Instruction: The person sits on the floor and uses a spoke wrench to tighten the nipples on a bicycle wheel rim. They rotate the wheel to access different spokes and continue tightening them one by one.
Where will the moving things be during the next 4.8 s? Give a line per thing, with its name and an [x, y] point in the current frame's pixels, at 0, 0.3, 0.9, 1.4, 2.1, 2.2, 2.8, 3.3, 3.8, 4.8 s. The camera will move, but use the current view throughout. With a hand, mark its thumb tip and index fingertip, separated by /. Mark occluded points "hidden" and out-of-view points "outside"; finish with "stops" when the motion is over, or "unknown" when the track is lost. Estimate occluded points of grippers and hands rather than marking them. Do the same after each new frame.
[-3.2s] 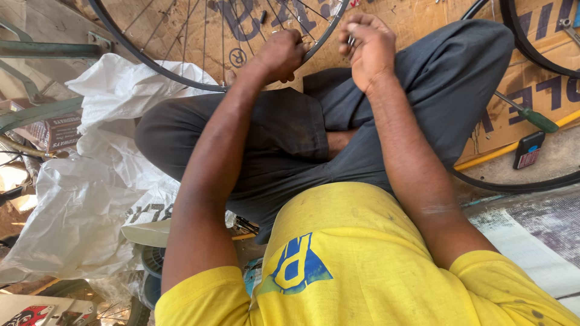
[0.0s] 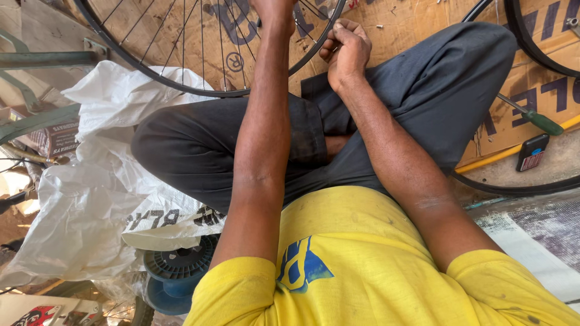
black spoked bicycle wheel: [210, 34] [213, 34] [213, 33] [211, 32] [209, 34] [212, 33] [220, 34] [222, 36] [219, 33] [212, 32]
left hand: outside outside outside outside [284, 25]/[280, 30] [287, 20]/[284, 24] [306, 15]/[305, 22] [306, 16]/[305, 24] [307, 15]/[307, 19] [306, 20]/[297, 23]
right hand: [341, 28]/[339, 23] [344, 25]/[342, 20] [343, 27]/[341, 22] [350, 32]/[349, 20] [331, 40]/[329, 35] [325, 47]/[322, 39] [311, 46]/[318, 48] [313, 44]/[322, 42] [313, 43]/[319, 44] [308, 40]/[315, 38]

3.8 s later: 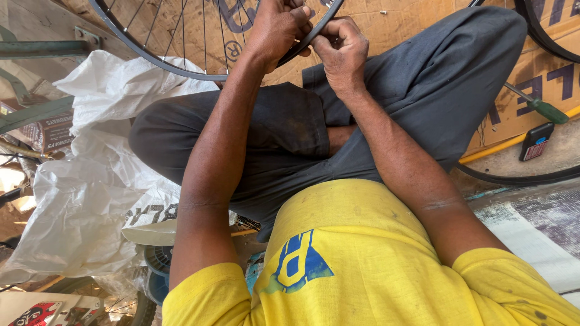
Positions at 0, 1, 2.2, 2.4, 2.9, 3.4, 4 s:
black spoked bicycle wheel: [216, 27] [209, 26] [211, 13] [212, 12] [208, 11] stops
left hand: [306, 7]/[306, 11] [305, 12]/[297, 16] [307, 12]/[303, 19] stops
right hand: [313, 36]/[320, 37] [308, 33]/[315, 31] [315, 28]/[320, 27] stops

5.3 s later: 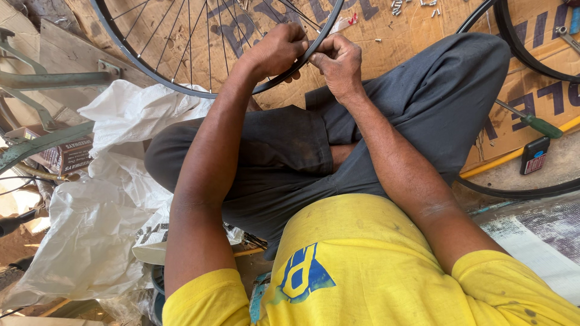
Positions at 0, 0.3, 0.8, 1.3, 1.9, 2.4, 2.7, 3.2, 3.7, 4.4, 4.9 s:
left hand: [309, 38]/[305, 51] [308, 40]/[302, 55] [297, 51]/[289, 65] [291, 56]/[282, 54] [307, 35]/[304, 43] [307, 36]/[306, 49] [304, 36]/[305, 49] [306, 34]/[299, 54] [307, 40]/[303, 53] stops
right hand: [310, 54]/[315, 53] [335, 43]/[335, 40] [354, 30]/[352, 20] [322, 54]/[317, 49] [310, 56]/[314, 54] [308, 53]/[317, 51] [308, 56]/[313, 55] [308, 53]/[313, 49] [312, 49]/[316, 46] stops

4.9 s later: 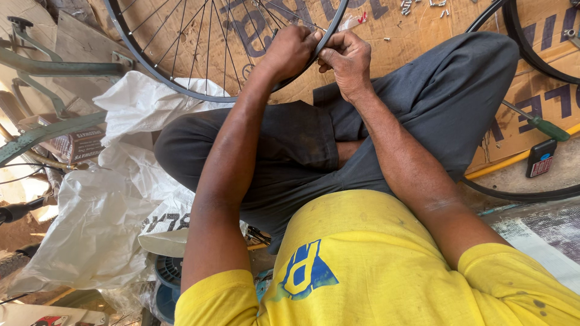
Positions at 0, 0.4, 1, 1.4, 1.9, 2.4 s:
black spoked bicycle wheel: [225, 38] [226, 37] [222, 36] [224, 30] [225, 26] [219, 26]
left hand: [316, 36]/[311, 50] [316, 35]/[313, 47] [303, 52]/[295, 68] [243, 8]/[235, 11] outside outside
right hand: [322, 48]/[324, 45] [322, 47]/[324, 44] [314, 65]/[316, 66] [293, 5]/outside outside outside

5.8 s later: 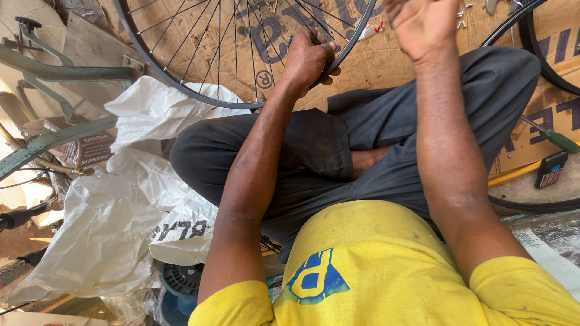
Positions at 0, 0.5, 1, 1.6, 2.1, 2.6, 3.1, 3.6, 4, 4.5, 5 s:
handful of silver spoke nipples: hidden hidden hidden [367, 62] [358, 67] [356, 65] [359, 55] [357, 57] [355, 59] [353, 61] [377, 49]
left hand: [330, 42]/[326, 47] [332, 41]/[326, 43] [329, 36]/[326, 37] [330, 34]/[322, 31] [326, 31]/[323, 34] [326, 31]/[323, 35] [330, 43]/[324, 40] [332, 46]/[324, 52] [330, 43]/[322, 51] [330, 43]/[321, 51] [329, 51]/[321, 62]
right hand: outside [393, 13]/[392, 5] [353, 56]/[351, 52] [346, 58]/[350, 54] [333, 60]/[341, 60] [330, 60]/[341, 60] [333, 58]/[341, 53] [331, 60]/[336, 56] [333, 58]/[335, 56] [332, 63]/[336, 60] [377, 37]/[372, 33]

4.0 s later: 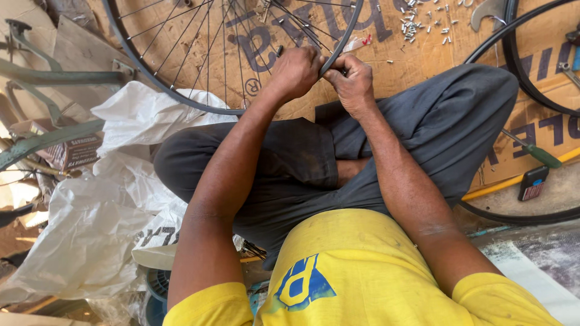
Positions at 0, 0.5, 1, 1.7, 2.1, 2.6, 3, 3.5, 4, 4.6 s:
black spoked bicycle wheel: [232, 43] [227, 51] [228, 56] [235, 62] [233, 61] [242, 63] [239, 64] [242, 62] [236, 65] [238, 64]
handful of silver spoke nipples: [345, 72] [343, 74] [366, 62] [354, 69] [355, 69] hidden hidden hidden [344, 79] [341, 81]
left hand: [321, 56]/[314, 64] [322, 56]/[313, 63] [320, 63]/[313, 74] [299, 89]/[291, 97] [299, 86]/[289, 93] [298, 78]/[297, 74] [313, 69]/[309, 67] [316, 63]/[314, 72] [320, 58]/[320, 65] [319, 59]/[318, 64]
right hand: [323, 71]/[326, 69] [323, 75]/[327, 72] [367, 52]/[361, 47] [366, 54]/[350, 48] [362, 51]/[353, 50] [341, 64]/[342, 57] [336, 74]/[337, 68] [331, 88]/[331, 82] [323, 76]/[330, 75] [322, 77]/[328, 77]

